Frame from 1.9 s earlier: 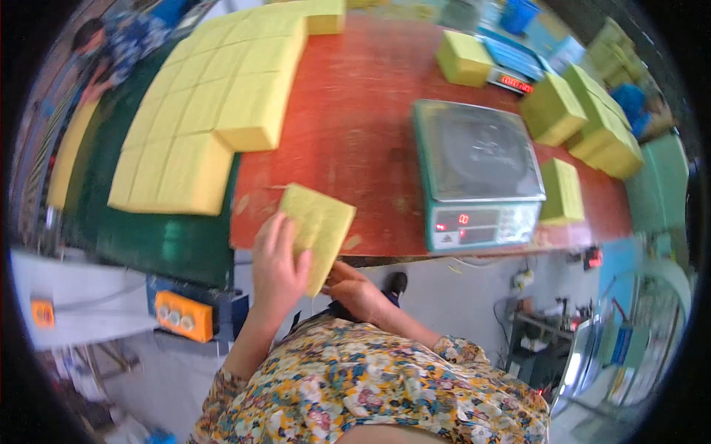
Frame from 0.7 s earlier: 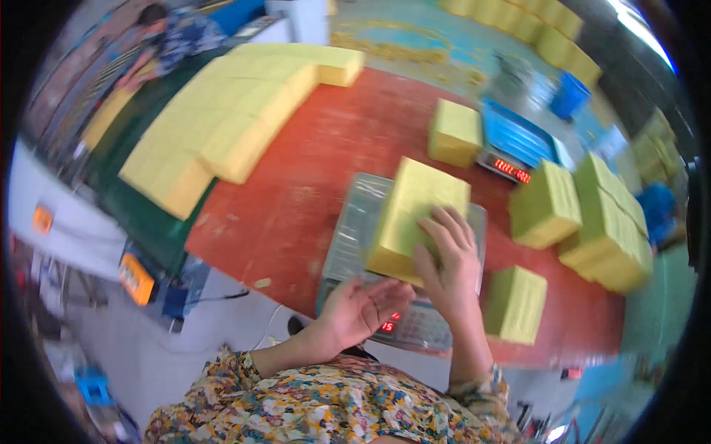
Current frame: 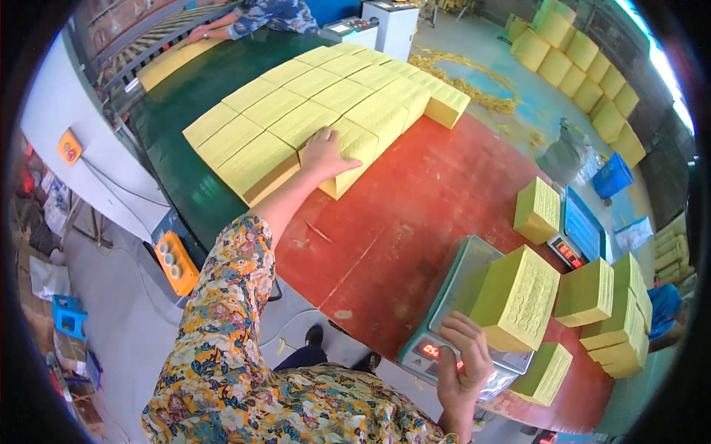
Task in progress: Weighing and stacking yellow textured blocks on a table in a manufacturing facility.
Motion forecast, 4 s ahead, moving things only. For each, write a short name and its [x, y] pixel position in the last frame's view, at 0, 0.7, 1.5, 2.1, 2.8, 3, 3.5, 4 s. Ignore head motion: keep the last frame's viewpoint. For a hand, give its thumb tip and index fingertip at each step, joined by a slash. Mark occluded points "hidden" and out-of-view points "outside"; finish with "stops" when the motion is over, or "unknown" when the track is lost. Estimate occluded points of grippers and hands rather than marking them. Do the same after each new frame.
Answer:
yellow textured paper block: [514, 300] [514, 300] [514, 300] [514, 300] [514, 300] [514, 300] [494, 305] [505, 307]
yellow textured paper block: [341, 158] [349, 291] [321, 315] [557, 294] [556, 290] [552, 287] [542, 262] [553, 281]
left hand: [357, 160]/[332, 133] [319, 305]/[345, 283] [292, 312]/[305, 297] [512, 285]/[523, 264] [559, 263]/[541, 254] [547, 253]/[531, 248] [503, 254]/[506, 248] [388, 307]/[406, 309]
right hand: [446, 345]/[448, 330] [371, 288]/[383, 269] [342, 331]/[362, 313] [569, 316]/[553, 296] [560, 293]/[545, 285] [558, 295]/[546, 284] [550, 278]/[552, 260] [501, 393]/[502, 376]

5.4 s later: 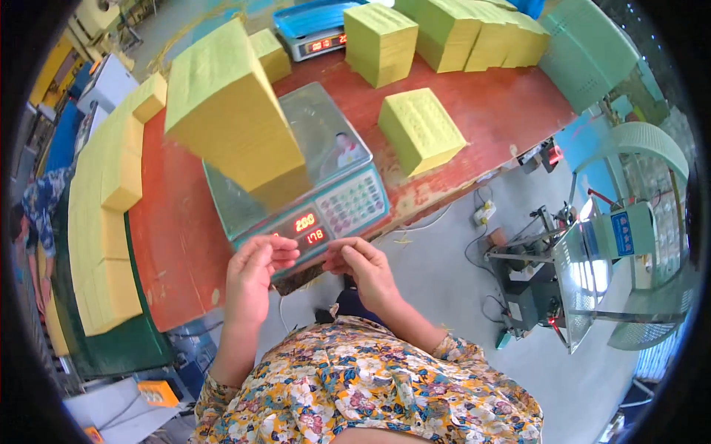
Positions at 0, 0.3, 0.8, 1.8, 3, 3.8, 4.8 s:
thin bunch of yellow paper sheets: hidden hidden [439, 121] [441, 140] [207, 59] [219, 66] hidden
left hand: [257, 244]/[276, 241] [335, 188]/[347, 187] [438, 161]/[438, 151] [438, 171]/[440, 167] [174, 71]/[174, 96] [188, 83]/[187, 108] [177, 196]/[195, 220]
right hand: [346, 248]/[332, 246] [367, 213]/[352, 212] [400, 234]/[388, 233] [477, 179]/[461, 176] [245, 47]/[249, 17] [261, 57]/[260, 39] [352, 119]/[343, 112]

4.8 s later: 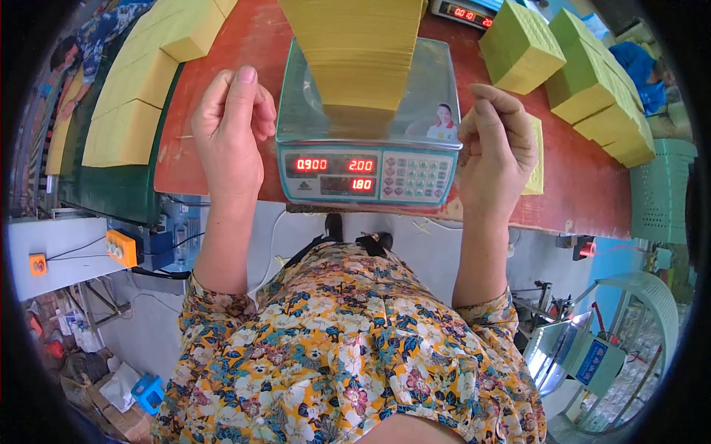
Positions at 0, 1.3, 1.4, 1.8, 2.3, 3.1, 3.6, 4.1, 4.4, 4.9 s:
yellow textured paper block: [360, 80] [391, 127] [401, 139] [401, 147] [406, 149] [398, 147] [400, 150] [375, 149] [422, 129] [570, 188]
yellow textured paper block: [353, 24] [403, 45] [417, 54] [417, 58] [422, 59] [419, 55] [421, 70] [402, 56] [404, 66] [602, 139]
thin bunch of yellow paper sheets: hidden [410, 18] [428, 34] [425, 34] [430, 35] [429, 36] [429, 45] [416, 41] [365, 44] [535, 84]
left hand: [248, 69]/[253, 105] [338, 68]/[355, 64] [351, 75]/[371, 69] [351, 76]/[374, 66] [353, 81]/[377, 71] [350, 73]/[374, 67] outside [419, 31]/[440, 14] [369, 36]/[410, 19] [610, 129]/[601, 87]
right hand: [481, 104]/[476, 92] [435, 108]/[431, 95] [446, 126]/[447, 108] [447, 128]/[452, 106] [449, 131]/[452, 108] [451, 142]/[451, 123] [440, 168]/[436, 151] [422, 165]/[408, 156] [401, 161]/[382, 152] [525, 209]/[512, 190]

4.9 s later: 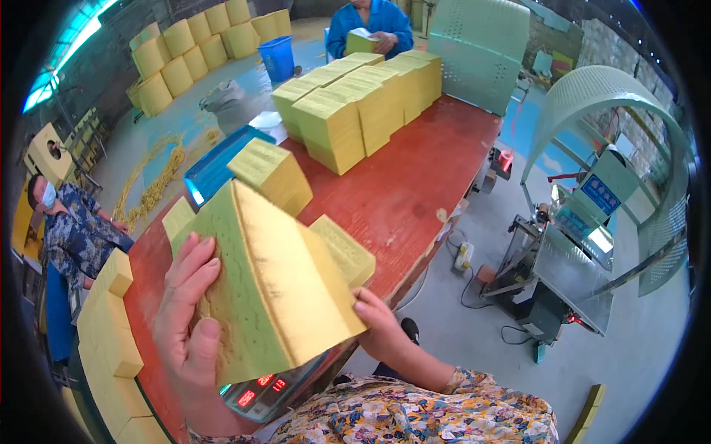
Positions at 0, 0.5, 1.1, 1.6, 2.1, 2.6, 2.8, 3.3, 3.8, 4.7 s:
yellow textured paper block: [331, 283] [434, 179] [454, 166] [448, 180] [460, 124] [464, 104] [463, 103] [456, 99] [456, 99] hidden
yellow textured paper block: [258, 283] [416, 162] [448, 126] [440, 137] [454, 94] [458, 77] [457, 76] [457, 75] [457, 75] hidden
thin bunch of yellow paper sheets: [228, 286] [388, 173] [436, 132] [431, 138] [445, 90] [452, 73] [451, 72] hidden hidden hidden
left hand: [217, 322]/[217, 267] [402, 166]/[398, 148] [443, 142]/[429, 126] [428, 170]/[434, 129] [448, 115]/[447, 85] [452, 92]/[452, 69] [452, 90]/[452, 67] [474, 107]/[470, 90] [405, 332]/[386, 331] outside
right hand: [357, 302]/[341, 299] [438, 191]/[428, 195] [448, 219]/[447, 212] [411, 215]/[416, 188] [437, 145]/[437, 132] [443, 117]/[441, 111] [441, 115]/[439, 110] [445, 141]/[439, 142] [397, 241]/[393, 248] [233, 436]/[233, 443]

